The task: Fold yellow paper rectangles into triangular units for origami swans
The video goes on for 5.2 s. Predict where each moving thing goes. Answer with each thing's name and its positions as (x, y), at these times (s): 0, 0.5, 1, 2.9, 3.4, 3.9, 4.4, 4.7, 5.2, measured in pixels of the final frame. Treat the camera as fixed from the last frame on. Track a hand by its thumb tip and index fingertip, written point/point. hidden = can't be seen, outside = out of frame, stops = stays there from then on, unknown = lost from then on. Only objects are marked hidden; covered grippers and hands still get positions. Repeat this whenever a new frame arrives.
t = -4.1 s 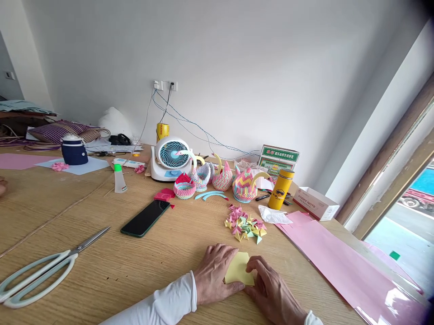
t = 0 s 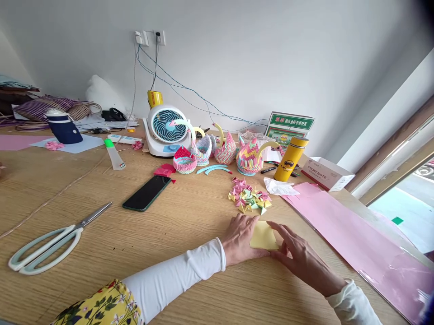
large multicolored origami swan with yellow neck: (250, 159) (250, 159) (250, 159) (248, 156) (226, 211) (228, 214) (229, 215) (233, 224) (226, 229)
single yellow paper rectangle: hidden (266, 236) (276, 222) hidden hidden hidden hidden hidden hidden
left hand: (275, 259)/(262, 219) (262, 262)/(255, 219) (264, 258)/(256, 223) (232, 155)/(234, 156) (201, 237)/(205, 233) (201, 242)/(201, 240) (207, 187)/(221, 184) (216, 213)/(218, 199) (219, 209)/(227, 202)
right hand: (272, 248)/(267, 225) (271, 250)/(265, 234) (290, 231)/(282, 227) (258, 172)/(255, 163) (246, 222)/(236, 205) (243, 218)/(235, 200) (246, 215)/(240, 204) (242, 209)/(240, 201) (259, 202)/(254, 204)

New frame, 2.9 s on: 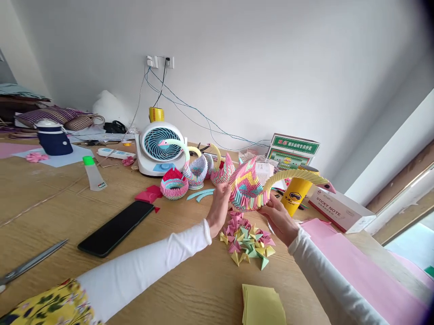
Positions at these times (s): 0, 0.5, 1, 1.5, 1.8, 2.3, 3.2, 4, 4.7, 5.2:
large multicolored origami swan with yellow neck: (248, 189) (209, 285) (212, 286) (212, 292) (216, 314) outside outside outside outside outside
left hand: (228, 187)/(231, 185) outside/(176, 316) outside (188, 240)/(209, 231) (191, 297)/(201, 261) (193, 300)/(211, 277) (220, 299)/(217, 309) outside/(222, 309) outside/(220, 296) outside/(188, 259)
right hand: (259, 209)/(256, 196) (240, 297)/(227, 265) (237, 290)/(227, 256) (241, 286)/(234, 261) (236, 269)/(234, 253) (260, 279)/(252, 277) outside/(224, 310) outside/(220, 311) outside/(219, 317) (266, 312)/(254, 288)

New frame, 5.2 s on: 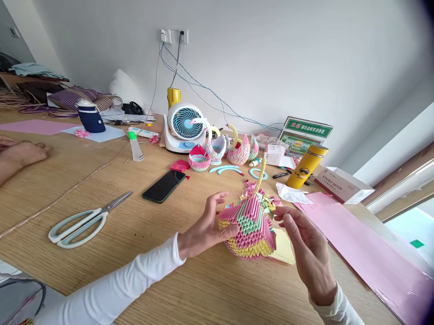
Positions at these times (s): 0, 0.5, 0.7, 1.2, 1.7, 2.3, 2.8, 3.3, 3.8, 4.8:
large multicolored origami swan with yellow neck: (249, 228) (245, 231) (243, 227) (235, 219) (238, 219) (239, 214) stops
right hand: (283, 220)/(274, 213) (284, 228)/(272, 218) (278, 233)/(267, 225) (272, 235)/(269, 237) (262, 240)/(261, 246) (259, 239)/(262, 242) (258, 240)/(260, 243) (261, 238)/(263, 245) unknown

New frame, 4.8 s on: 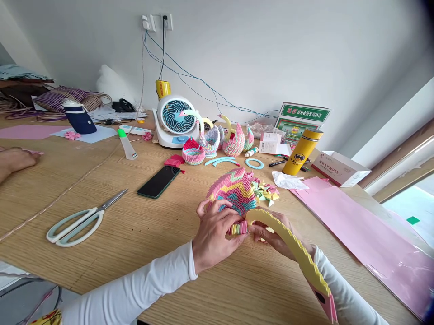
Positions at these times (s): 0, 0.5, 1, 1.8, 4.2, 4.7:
large multicolored origami swan with yellow neck: (233, 200) (232, 200) (231, 200) (228, 198) (259, 150) (258, 151)
left hand: (250, 232)/(247, 224) (253, 239)/(245, 223) (255, 229)/(252, 208) (269, 223)/(266, 207) unknown
right hand: (250, 229)/(251, 229) (248, 227)/(250, 228) (263, 223)/(256, 207) (291, 229)/(283, 192) (269, 153)/(267, 155) (270, 153)/(266, 157)

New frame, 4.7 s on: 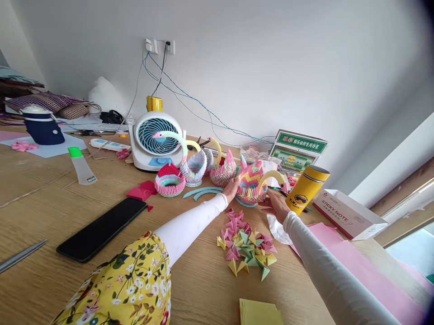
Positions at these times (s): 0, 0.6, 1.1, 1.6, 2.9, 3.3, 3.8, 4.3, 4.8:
large multicolored origami swan with yellow neck: (252, 185) (249, 189) (249, 189) (250, 184) (253, 202) stops
right hand: (266, 189)/(261, 193) (268, 249)/(265, 244) (265, 216)/(265, 210) (268, 190)/(260, 188) outside/(265, 315) outside outside outside outside

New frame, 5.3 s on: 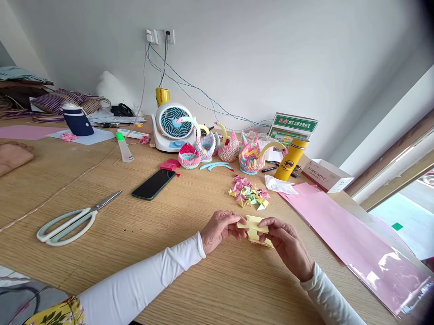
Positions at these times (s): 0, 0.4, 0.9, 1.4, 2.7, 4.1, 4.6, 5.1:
left hand: (241, 218)/(246, 225) (250, 234)/(253, 219) (251, 230)/(254, 228) (251, 229)/(251, 230) (250, 228)/(249, 231) (250, 229)/(252, 233) (254, 236)/(253, 233) (254, 237)/(254, 243)
right hand: (268, 227)/(261, 228) (263, 225)/(260, 223) (259, 228)/(256, 220) (260, 227)/(262, 219) (263, 226)/(267, 223) (258, 227)/(259, 216) (258, 227)/(261, 217) (257, 232)/(257, 220)

